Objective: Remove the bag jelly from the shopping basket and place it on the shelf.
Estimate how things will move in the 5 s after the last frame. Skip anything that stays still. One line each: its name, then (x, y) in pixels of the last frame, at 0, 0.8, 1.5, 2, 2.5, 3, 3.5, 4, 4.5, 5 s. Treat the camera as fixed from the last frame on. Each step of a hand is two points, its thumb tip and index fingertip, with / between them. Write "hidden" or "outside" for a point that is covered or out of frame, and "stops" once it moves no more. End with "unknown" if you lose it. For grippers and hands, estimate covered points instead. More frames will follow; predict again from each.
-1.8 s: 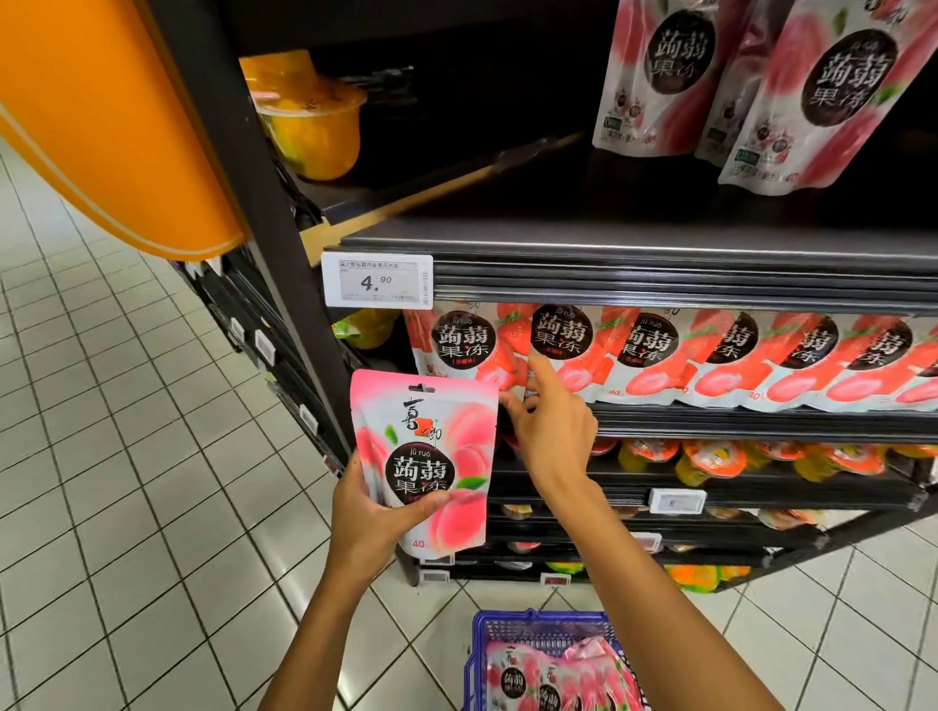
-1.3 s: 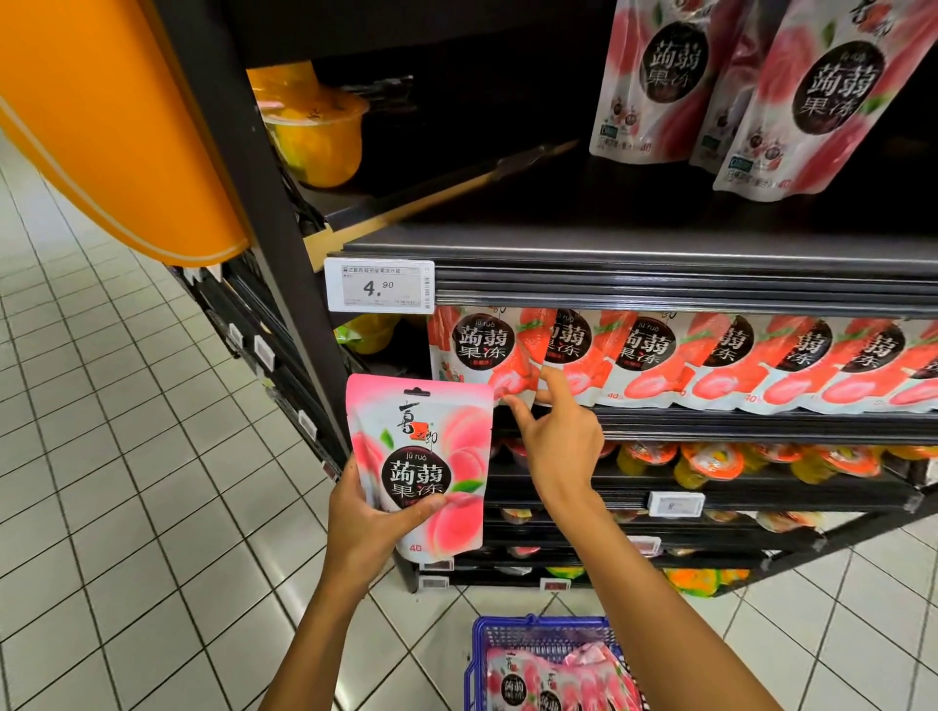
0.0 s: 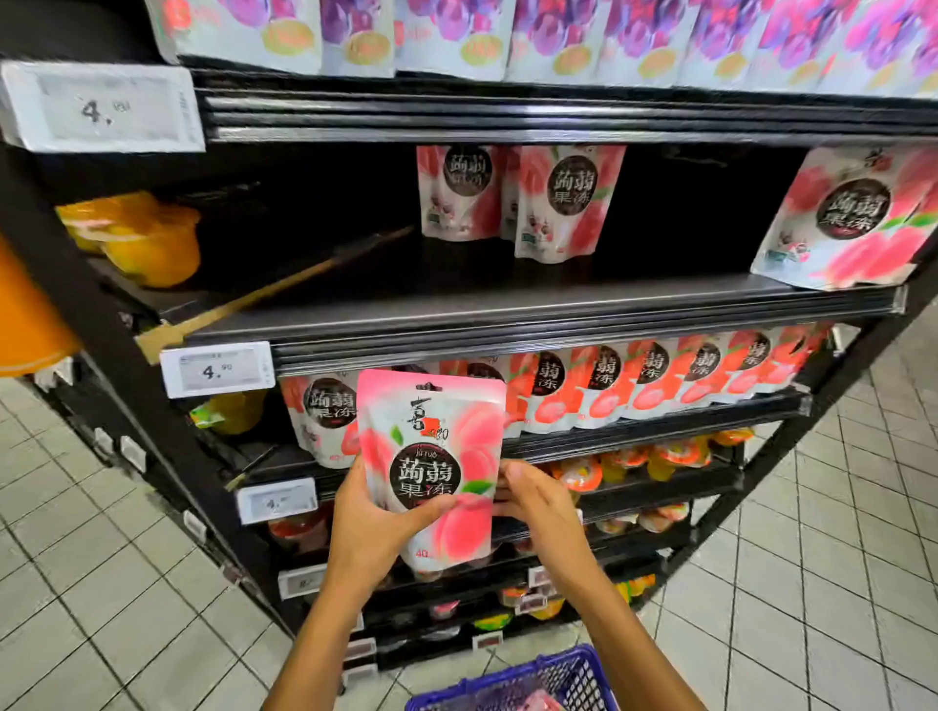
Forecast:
pink peach jelly pouch: (431, 468) outside (892, 209) (868, 209) (881, 208) (909, 193) stops
left hand: (458, 509)/(414, 450) (857, 291)/(840, 252) (822, 304)/(825, 245) (805, 304)/(805, 241) (808, 308)/(806, 247) (817, 310)/(827, 273) (635, 535)/(643, 528) outside outside outside
right hand: (504, 467)/(473, 467) (865, 310)/(887, 281) (829, 263)/(820, 252) (820, 269)/(817, 250) (831, 275)/(832, 273) (839, 290)/(840, 285) (691, 509)/(684, 510) outside/(577, 710) outside outside

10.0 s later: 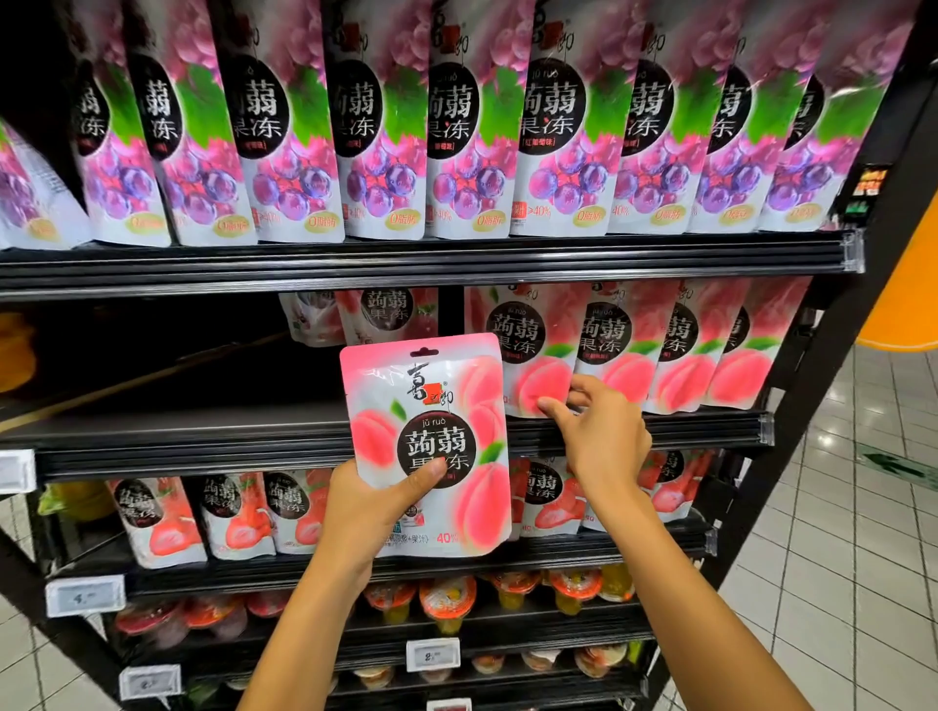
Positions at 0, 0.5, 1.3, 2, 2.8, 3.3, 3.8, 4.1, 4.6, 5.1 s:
pink peach jelly pouch: (429, 444) (434, 434) (445, 355) (444, 349) (460, 341) stops
left hand: (440, 466)/(429, 444) (452, 446)/(434, 430) (457, 437)/(461, 392) (447, 431)/(445, 393) (439, 457)/(454, 432) outside outside outside outside outside
right hand: (539, 390)/(560, 383) (538, 405)/(543, 396) (467, 377)/(479, 377) (480, 398)/(486, 364) (500, 422)/(503, 416) outside outside outside outside outside

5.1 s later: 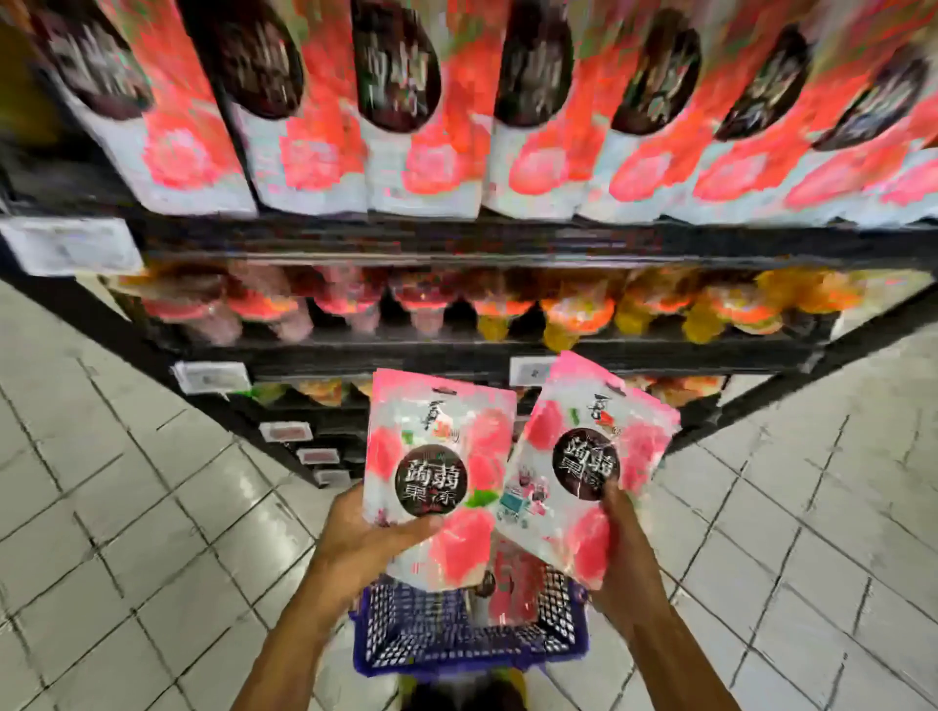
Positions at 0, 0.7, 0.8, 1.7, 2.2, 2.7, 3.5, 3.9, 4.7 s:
pink peach jelly pouch: (586, 465) hidden hidden hidden outside outside outside stops
pink peach jelly pouch: (435, 478) outside outside hidden hidden hidden hidden hidden hidden

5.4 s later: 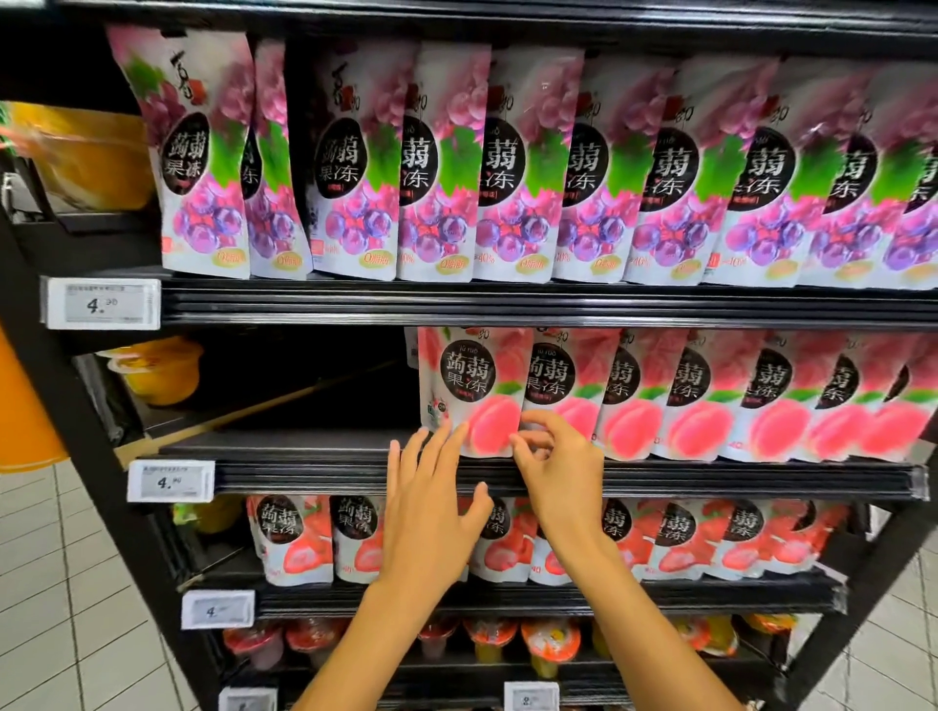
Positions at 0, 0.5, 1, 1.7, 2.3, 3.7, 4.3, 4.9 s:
pink peach jelly pouch: hidden hidden hidden outside outside (556, 583) (527, 491) (442, 418)
pink peach jelly pouch: hidden hidden outside outside outside (392, 625) (371, 515) (282, 498)
left hand: (482, 478)/(460, 416) (480, 493)/(474, 455) outside outside outside (402, 668)/(382, 641) (386, 554)/(369, 535) (296, 534)/(292, 507)
right hand: (513, 435)/(518, 413) (538, 463)/(541, 447) outside outside outside (528, 660)/(541, 648) (511, 544)/(531, 539) (424, 448)/(444, 451)

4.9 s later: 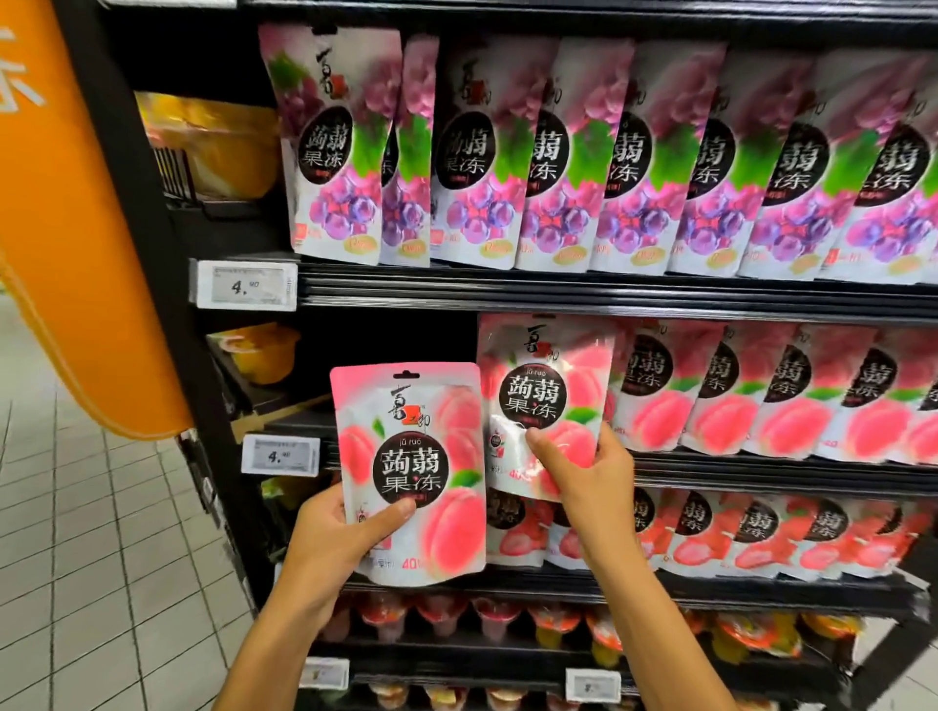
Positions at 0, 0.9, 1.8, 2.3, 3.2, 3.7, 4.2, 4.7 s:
pink peach jelly pouch: (544, 405) (516, 382) (500, 370) (512, 369) (525, 365) stops
pink peach jelly pouch: (410, 472) (409, 465) (416, 462) (430, 456) (443, 376) (444, 371) (427, 367) (439, 357)
left hand: (416, 508)/(403, 483) (412, 503)/(408, 487) (418, 496)/(415, 482) (433, 491)/(427, 476) (424, 444)/(426, 412) (422, 454)/(423, 409) (431, 454)/(412, 401) (438, 470)/(438, 433)
right hand: (530, 432)/(548, 436) (500, 429)/(532, 422) (492, 416)/(528, 407) (526, 422)/(551, 404) (453, 388)/(471, 410) (475, 427)/(481, 412) (459, 418)/(468, 405) (492, 444)/(502, 440)

